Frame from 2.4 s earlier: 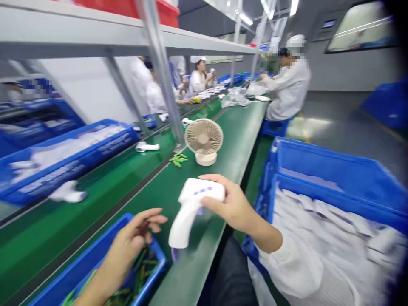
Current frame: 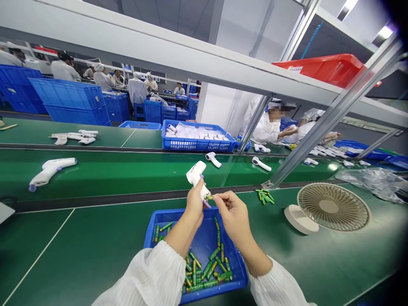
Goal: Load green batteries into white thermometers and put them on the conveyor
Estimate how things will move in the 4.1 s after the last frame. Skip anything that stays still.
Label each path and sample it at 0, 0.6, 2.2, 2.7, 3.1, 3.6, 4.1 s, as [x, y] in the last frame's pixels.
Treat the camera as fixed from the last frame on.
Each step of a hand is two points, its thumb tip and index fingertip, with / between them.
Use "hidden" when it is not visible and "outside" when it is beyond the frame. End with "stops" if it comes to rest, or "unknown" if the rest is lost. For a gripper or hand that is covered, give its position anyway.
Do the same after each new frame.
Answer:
white thermometer: [199, 181] [211, 185] hidden [194, 162] stops
white thermometer: hidden hidden [184, 169] [185, 175] [186, 180] [179, 183] [167, 184]
left hand: [205, 176]/[206, 184] [209, 184]/[214, 194] [179, 174]/[182, 180] unknown
right hand: [215, 197]/[215, 199] [213, 199]/[212, 194] [198, 208]/[195, 207] [193, 208]/[194, 213] [197, 204]/[200, 208] [195, 204]/[194, 208] [183, 228]/[178, 230]

